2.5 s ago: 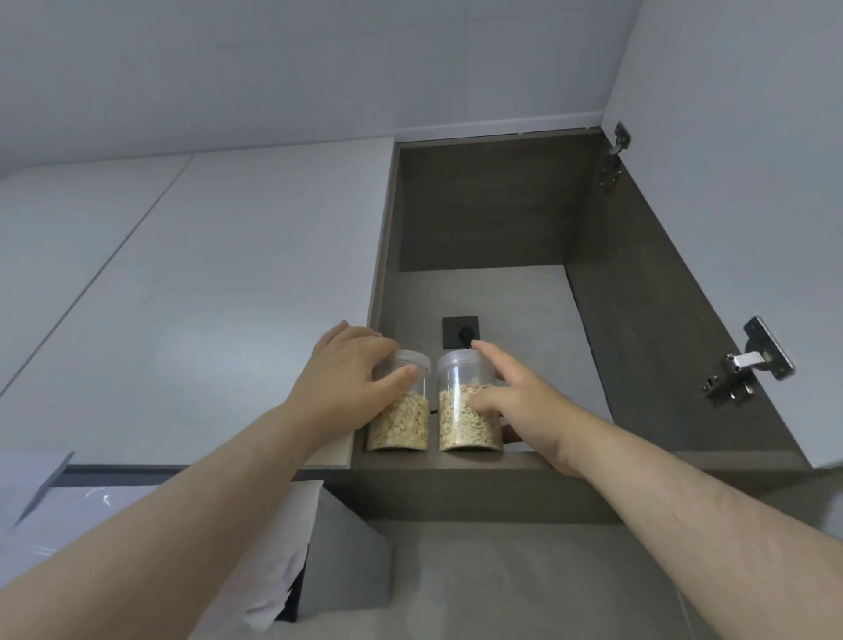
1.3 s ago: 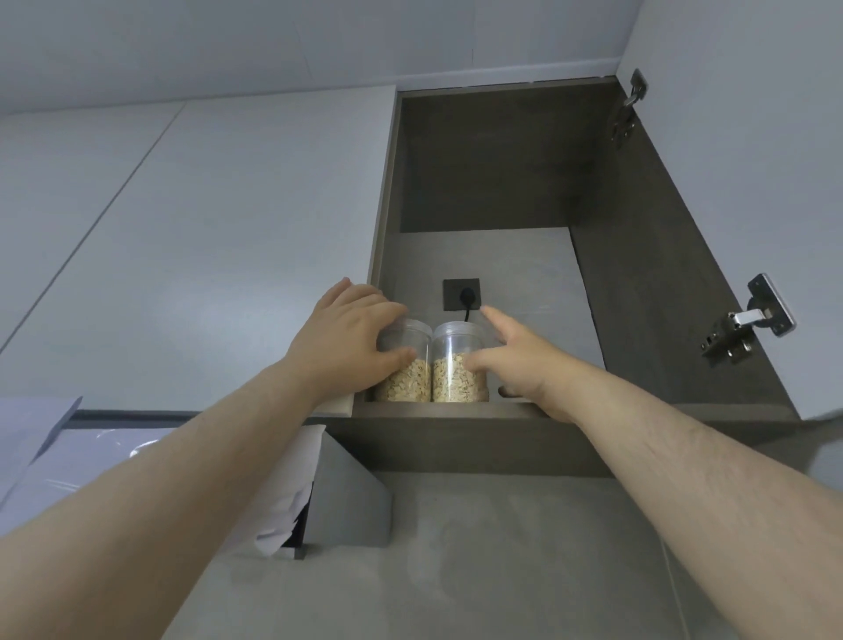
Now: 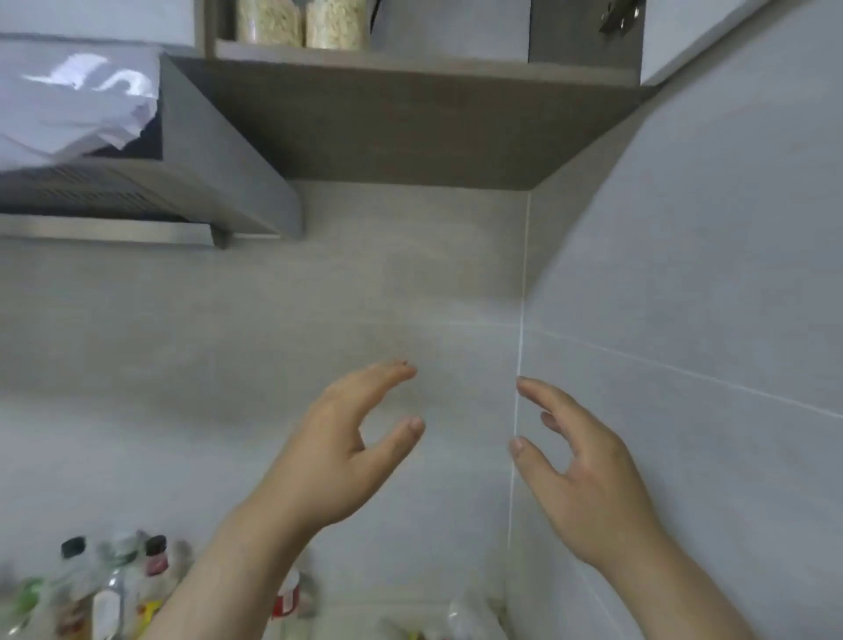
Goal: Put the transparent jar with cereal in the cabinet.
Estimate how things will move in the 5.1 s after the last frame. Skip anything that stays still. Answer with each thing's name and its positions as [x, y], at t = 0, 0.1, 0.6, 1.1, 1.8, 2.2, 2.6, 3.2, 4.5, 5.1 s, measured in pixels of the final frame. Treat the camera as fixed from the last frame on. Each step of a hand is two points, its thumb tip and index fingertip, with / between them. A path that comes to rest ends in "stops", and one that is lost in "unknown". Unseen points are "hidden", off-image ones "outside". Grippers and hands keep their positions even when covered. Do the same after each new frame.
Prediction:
left hand: [420, 421]/[423, 364] [432, 489]/[435, 431] outside outside outside outside outside outside/[375, 625] outside outside
right hand: [503, 437]/[510, 386] [522, 499]/[527, 450] outside outside outside outside outside outside outside outside

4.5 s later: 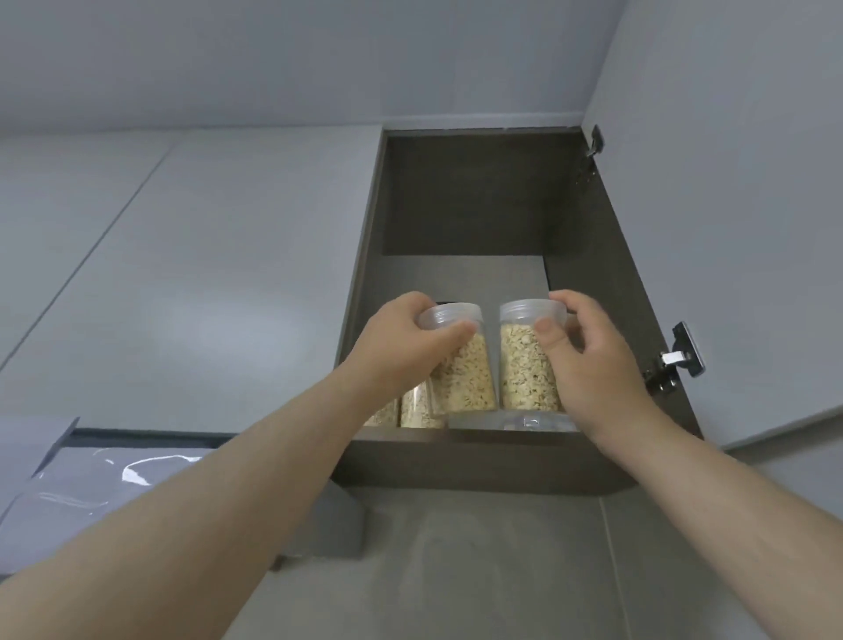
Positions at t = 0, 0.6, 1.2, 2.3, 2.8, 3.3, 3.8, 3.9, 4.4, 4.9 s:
transparent jar of cereal: [458, 359] [470, 367] [477, 393] stops
transparent jar of cereal: [532, 356] [528, 389] [530, 392] stops
left hand: [473, 321]/[449, 316] [493, 336]/[465, 333] [496, 368]/[469, 366] [493, 395]/[469, 345] [456, 443]/[450, 391] outside outside unknown
right hand: [543, 313]/[545, 291] [525, 352]/[526, 356] [543, 391]/[523, 348] [539, 389]/[533, 331] [536, 410]/[535, 378] outside outside unknown

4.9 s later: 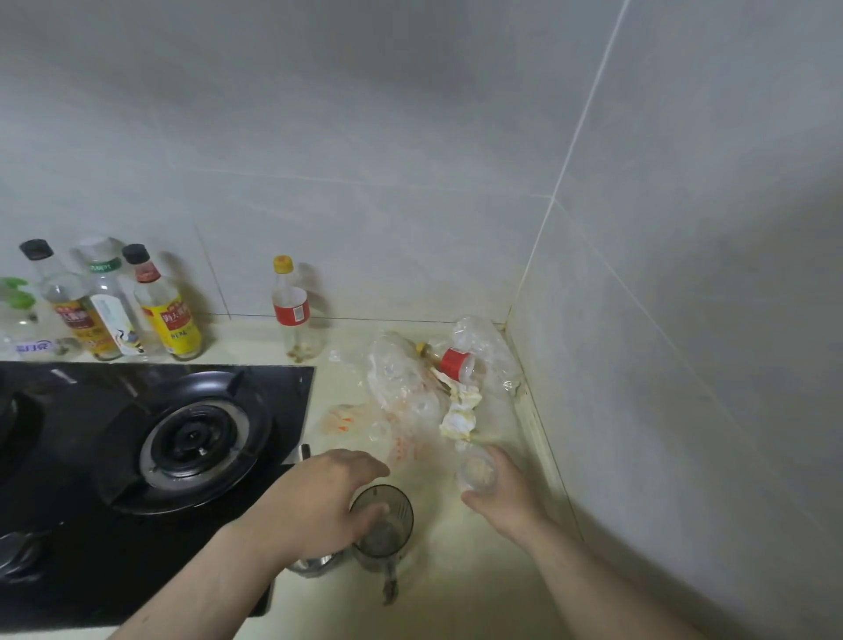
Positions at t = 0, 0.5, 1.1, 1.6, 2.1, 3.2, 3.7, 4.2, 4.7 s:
transparent jar of cereal: [477, 475] [508, 417] hidden hidden hidden hidden hidden hidden hidden
left hand: [391, 497]/[394, 459] [385, 420]/[395, 367] unknown
right hand: [465, 499]/[466, 450] [490, 426]/[502, 377] outside unknown

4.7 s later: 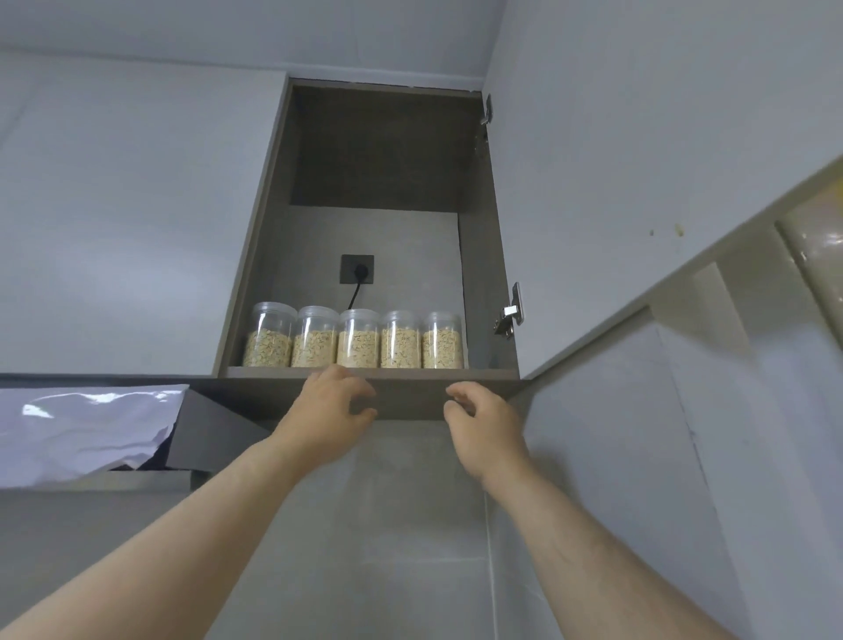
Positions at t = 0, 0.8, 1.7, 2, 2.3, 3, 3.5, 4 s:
white cabinet door: [632, 152] [632, 152] [483, 79] [433, 148] [408, 174] [392, 213] [387, 231] [377, 236]
left hand: [374, 409]/[375, 383] [314, 521]/[340, 499] [28, 383]/[87, 375] [51, 272]/[137, 231] [277, 193]/[303, 86] [256, 330]/[260, 268] [268, 349]/[266, 297] [275, 357]/[271, 308]
right hand: [450, 404]/[443, 388] outside [409, 127]/[449, 143] [300, 206]/[377, 173] [318, 268]/[372, 221] [360, 345]/[385, 303] [356, 357]/[380, 317] [364, 367]/[382, 325]

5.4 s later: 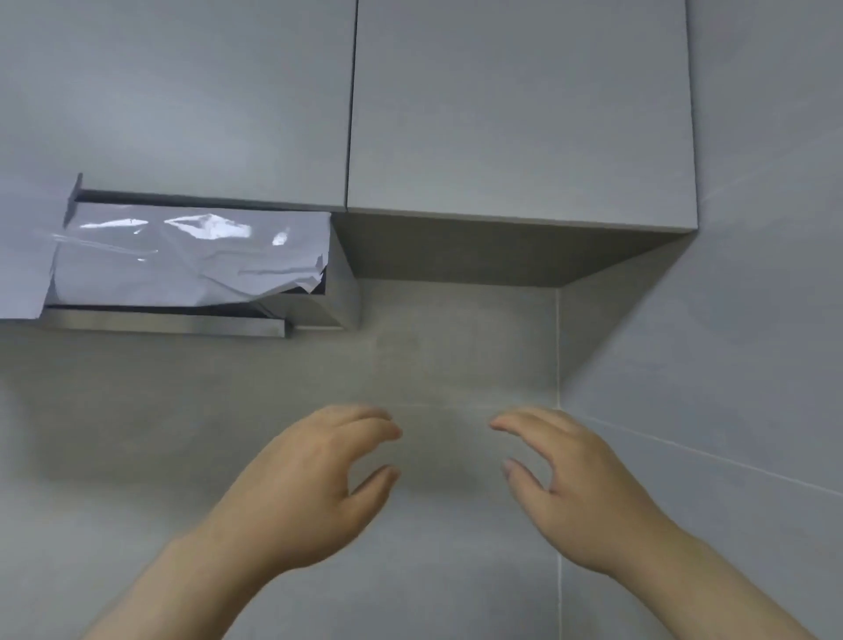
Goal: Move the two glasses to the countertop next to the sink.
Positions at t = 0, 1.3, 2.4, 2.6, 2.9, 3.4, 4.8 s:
left hand: [397, 465]/[404, 438] outside outside outside outside outside unknown
right hand: [504, 463]/[480, 428] outside outside outside outside outside unknown

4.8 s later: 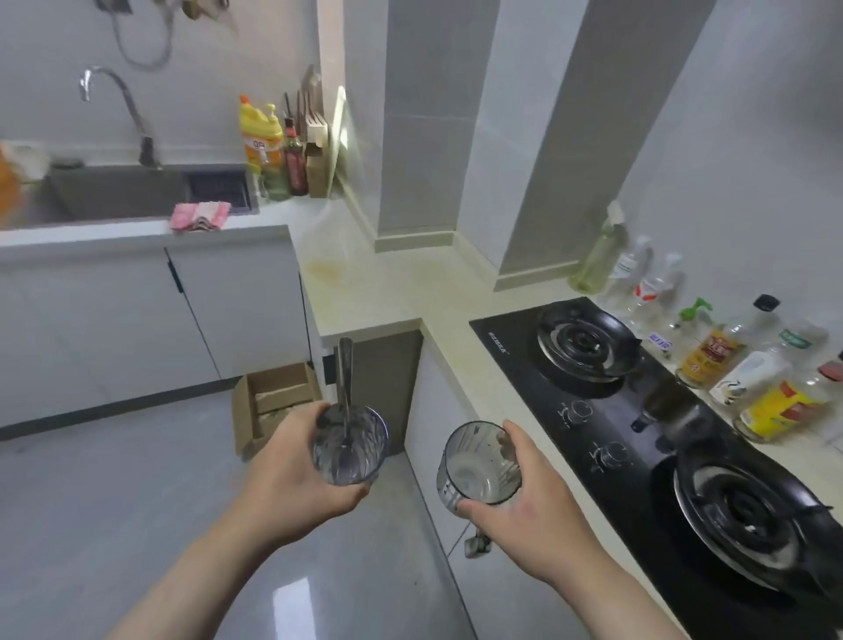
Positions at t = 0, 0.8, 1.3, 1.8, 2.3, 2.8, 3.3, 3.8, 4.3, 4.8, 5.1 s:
glass with a spoon in it: [348, 446] [189, 363] [168, 282] [83, 240] [72, 209] [127, 176] [210, 160] [286, 161] [319, 169] [328, 172] [330, 175]
ribbed gray glass mug: [478, 467] [310, 354] [274, 284] [193, 249] [167, 224] [207, 195] [269, 188] [309, 181] [334, 185] stops
left hand: [371, 488]/[352, 415] [218, 386]/[182, 344] [195, 305]/[165, 267] [103, 256]/[76, 227] [85, 225]/[69, 197] [137, 190]/[123, 166] [215, 176]/[214, 150] [282, 172]/[294, 159] [318, 181]/[325, 172] [325, 183]/[334, 176] [327, 186]/[336, 180]
right hand: [457, 499]/[502, 412] [292, 372]/[319, 310] [259, 295]/[276, 248] [170, 253]/[202, 216] [140, 227]/[180, 196] [187, 193]/[223, 174] [249, 185]/[286, 172] [291, 178]/[321, 174] [320, 186]/[341, 179] [324, 188]/[339, 180] [327, 188]/[342, 182]

